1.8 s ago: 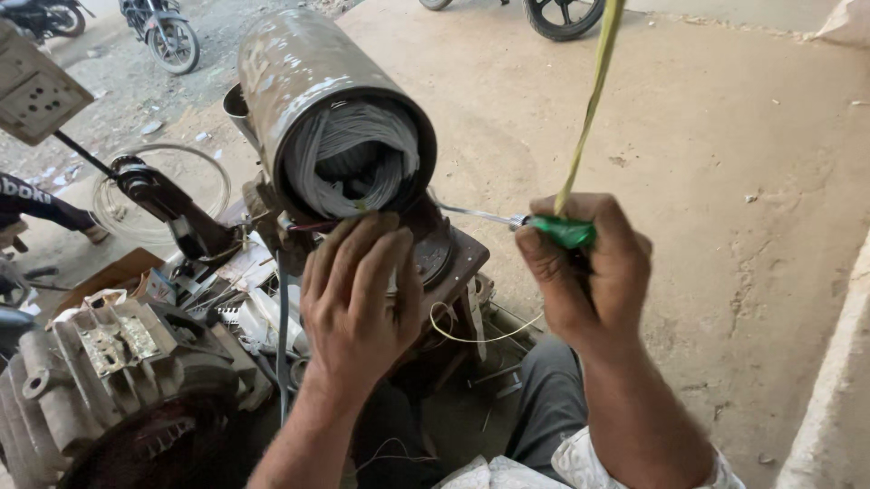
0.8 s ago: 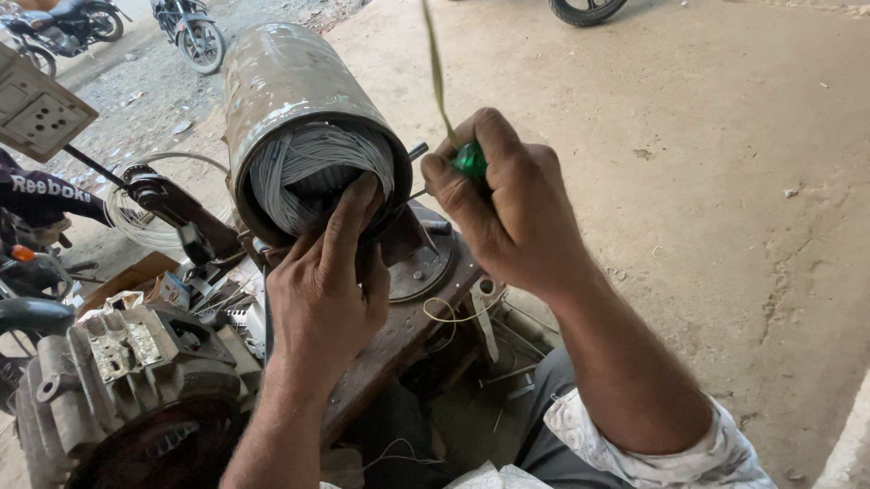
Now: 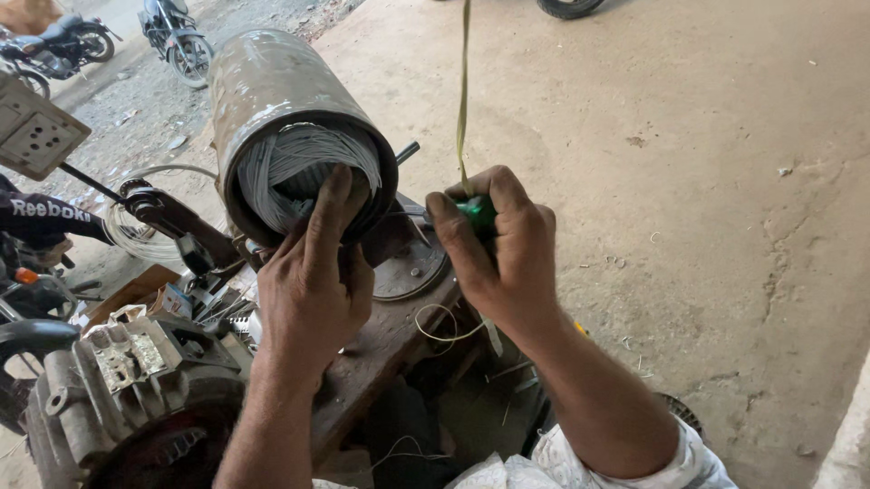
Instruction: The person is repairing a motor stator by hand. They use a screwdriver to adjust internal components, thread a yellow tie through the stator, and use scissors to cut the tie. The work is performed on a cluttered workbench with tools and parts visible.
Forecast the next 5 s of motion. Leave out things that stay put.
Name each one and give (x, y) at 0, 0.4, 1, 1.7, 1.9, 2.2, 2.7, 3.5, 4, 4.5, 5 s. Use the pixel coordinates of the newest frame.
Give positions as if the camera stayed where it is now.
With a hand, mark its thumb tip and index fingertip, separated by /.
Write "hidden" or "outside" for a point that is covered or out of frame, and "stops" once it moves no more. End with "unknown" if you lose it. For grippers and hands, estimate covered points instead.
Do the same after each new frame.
green-handled screwdriver: (455, 213) (490, 141) (455, 206) (370, 216) (373, 222) (385, 213) (417, 251) (416, 246) (431, 277) (450, 234) (416, 254)
yellow tie strip: (462, 136) (529, 80) (375, 240) (296, 284) (305, 288) (337, 285) (402, 325) (398, 325) (372, 307) (449, 240) (400, 315)
left hand: (349, 248)/(333, 167) (346, 249)/(331, 168) (347, 254)/(321, 167) (291, 320)/(217, 296) (315, 336)/(261, 307) (372, 349)/(346, 305) (440, 387)/(454, 354) (482, 413)/(500, 391) (488, 429)/(506, 408) (471, 442)/(490, 420) (477, 440)/(494, 420)
right hand: (435, 203)/(456, 209) (480, 122)/(482, 150) (428, 218)/(439, 213) (338, 239)/(353, 215) (337, 250)/(347, 216) (363, 242)/(358, 209) (394, 262)/(385, 244) (408, 253)/(386, 239) (407, 278)/(413, 264) (422, 242)/(428, 218) (402, 264)/(398, 240)

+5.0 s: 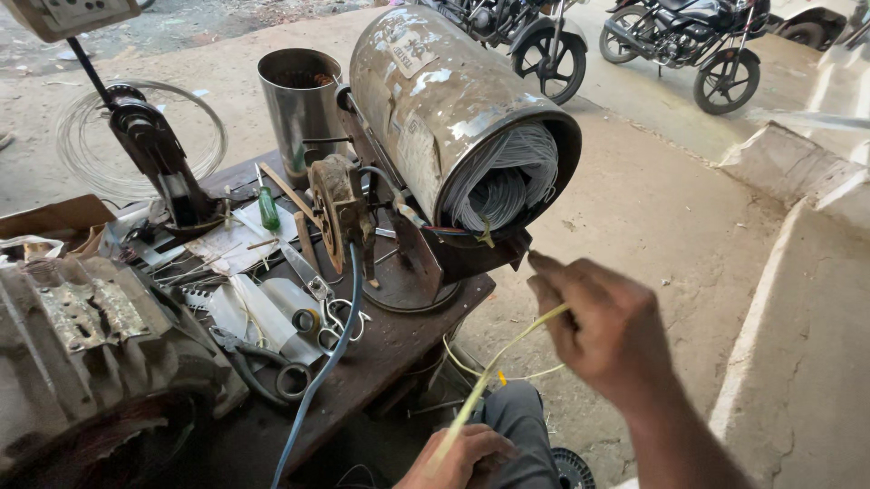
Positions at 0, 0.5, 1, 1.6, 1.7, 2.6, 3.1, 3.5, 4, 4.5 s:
green-handled screwdriver: (546, 278) (574, 256) (540, 270) (542, 260) (561, 255) (554, 266) stops
yellow tie strip: (523, 333) (633, 244) (533, 333) (517, 315) (610, 267) (538, 268) (531, 245) (569, 289) (571, 323) (614, 389)
left hand: (484, 474)/(508, 454) (501, 461)/(515, 452) (511, 458)/(517, 454) (501, 455)/(506, 451) (514, 455)/(515, 452) (503, 239)/(491, 208) (501, 246)/(503, 188) (566, 324)/(538, 275) (489, 325)/(485, 318) (528, 387)/(530, 357)
right hand: (539, 285)/(540, 262) (584, 248)/(563, 240) (541, 277)/(541, 253) (543, 260)/(549, 249) (545, 245)/(553, 237) (535, 218)/(543, 196) (539, 216)/(549, 200) (578, 291)/(571, 259) (688, 356)/(648, 355) (672, 407)/(630, 403)

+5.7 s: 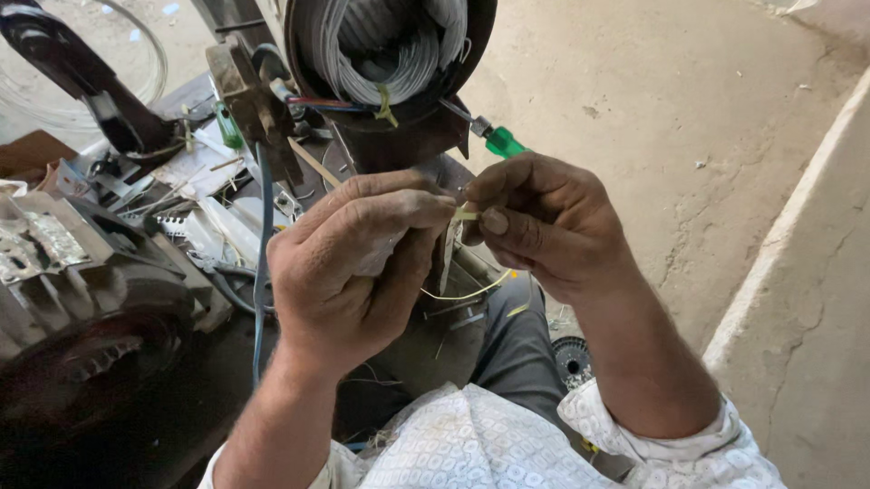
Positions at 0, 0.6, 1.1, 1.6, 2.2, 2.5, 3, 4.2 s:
yellow tie strip: (462, 216) (441, 227) (435, 240) (438, 240) (452, 169) (461, 63) (424, 68) hidden
left hand: (430, 214)/(431, 206) (414, 235)/(393, 195) (412, 247)/(365, 172) (385, 233)/(330, 194) (391, 210)/(345, 180) (455, 224)/(432, 217) (464, 221)/(455, 196) (506, 174)/(504, 153)
right hand: (503, 219)/(483, 195) (458, 231)/(454, 211) (456, 253)/(457, 226) (441, 260)/(455, 235) (489, 225)/(502, 209) (487, 85)/(491, 72) (424, 73)/(424, 50) (427, 69)/(433, 49)

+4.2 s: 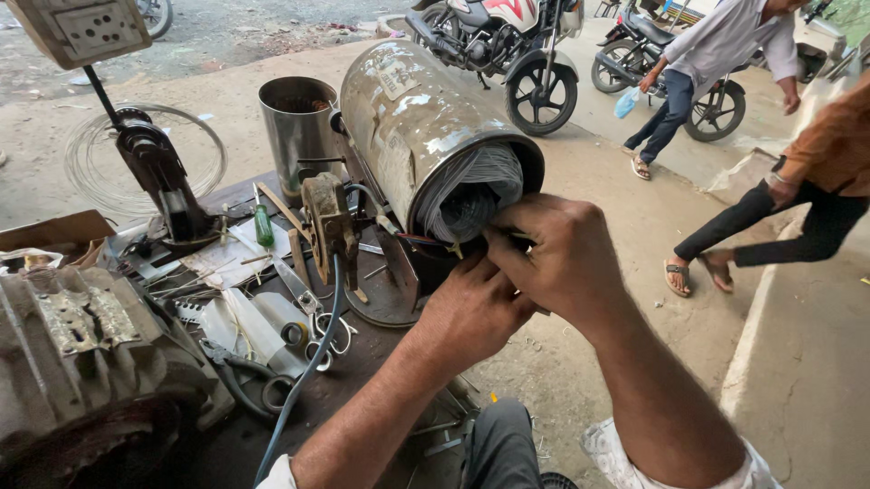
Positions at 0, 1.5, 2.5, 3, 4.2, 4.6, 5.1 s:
green-handled screwdriver: hidden hidden (519, 252) (421, 230) hidden hidden (348, 359)
yellow tie strip: hidden hidden (520, 213) hidden (491, 252) (489, 237) (493, 200)
left hand: (531, 312)/(529, 294) (533, 324)/(543, 305) (547, 259)/(533, 226) (397, 236)/(427, 218) (389, 358)/(382, 349) (437, 332)/(436, 319) (504, 305)/(480, 261)
right hand: (491, 233)/(496, 221) (471, 224)/(480, 210) (505, 223)/(487, 206) (517, 242)/(503, 214) (520, 263)/(518, 255) (521, 262)/(519, 262) (519, 226)/(511, 219)

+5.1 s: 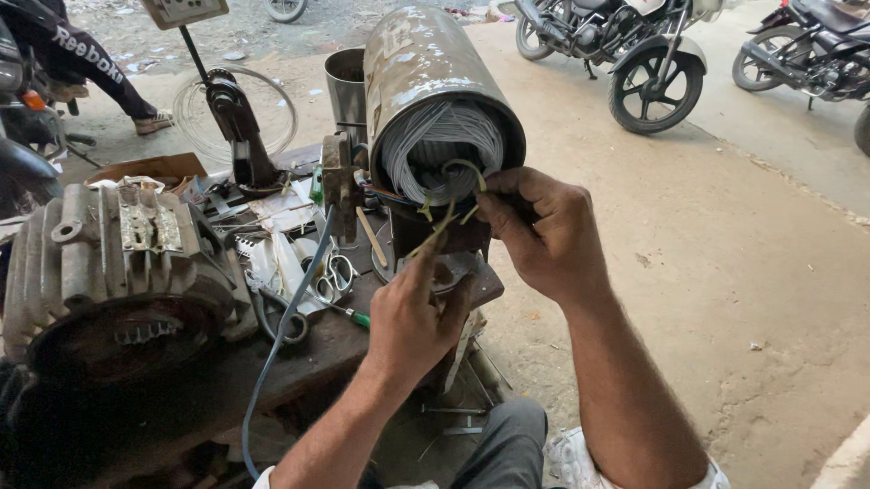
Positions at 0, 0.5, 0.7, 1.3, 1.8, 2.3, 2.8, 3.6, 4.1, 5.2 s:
yellow tie strip: (465, 168) (455, 167) (456, 179) (475, 214) (467, 209) (473, 201) (464, 202) (416, 214) (470, 244) (472, 238)
left hand: (469, 280)/(447, 231) (467, 269)/(451, 236) (479, 253)/(471, 229) (494, 289)/(488, 284) (471, 289)/(485, 277) (465, 283)/(473, 263) (441, 237)/(458, 256) (482, 260)/(483, 275) (516, 350)/(514, 328) (492, 271)/(485, 295)
right hand: (484, 197)/(481, 191) (491, 195)/(492, 191) (484, 209)/(484, 201) (501, 260)/(500, 264) (503, 258)/(503, 259) (541, 248)/(515, 247) (520, 239)/(508, 255) (457, 128)/(464, 169) (531, 236)/(509, 234) (448, 367)/(465, 360)

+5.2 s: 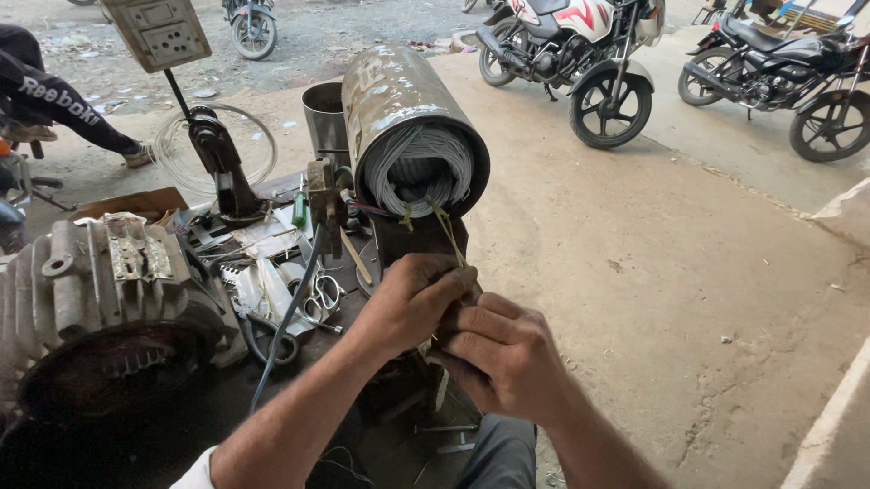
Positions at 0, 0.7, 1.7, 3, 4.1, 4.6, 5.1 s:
yellow tie strip: (451, 242) (439, 225) (447, 234) (472, 225) (495, 188) (486, 168) (497, 192)
left hand: (471, 269)/(467, 293) (459, 301)/(454, 288) (421, 231)/(426, 211) (451, 223)/(456, 209) (456, 259)/(451, 240) (447, 259)/(449, 237) (453, 255)/(448, 234)
right hand: (438, 359)/(454, 350) (458, 282)/(445, 246) (467, 248)/(479, 234) (532, 203)/(520, 228) (467, 195)/(495, 197) (452, 155)/(465, 118) (482, 158)/(489, 141)

